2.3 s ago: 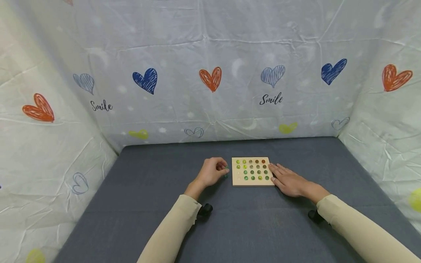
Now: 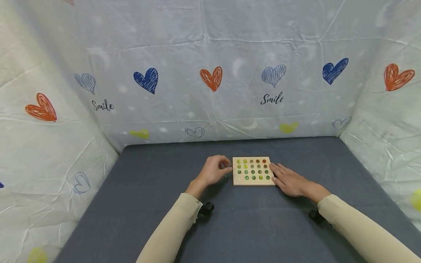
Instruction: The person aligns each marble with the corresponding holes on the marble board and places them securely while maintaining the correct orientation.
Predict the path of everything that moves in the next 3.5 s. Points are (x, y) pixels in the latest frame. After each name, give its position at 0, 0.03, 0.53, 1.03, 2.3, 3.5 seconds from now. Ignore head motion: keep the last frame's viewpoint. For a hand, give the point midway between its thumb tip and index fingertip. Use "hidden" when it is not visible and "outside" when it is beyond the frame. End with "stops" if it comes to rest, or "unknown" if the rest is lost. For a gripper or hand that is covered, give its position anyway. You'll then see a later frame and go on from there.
green glass marble: (227, 175) (227, 175) (227, 175) (225, 175) (228, 174) (239, 178)
left hand: (219, 165) (218, 165) (212, 170) (214, 174) (217, 174) (227, 176)

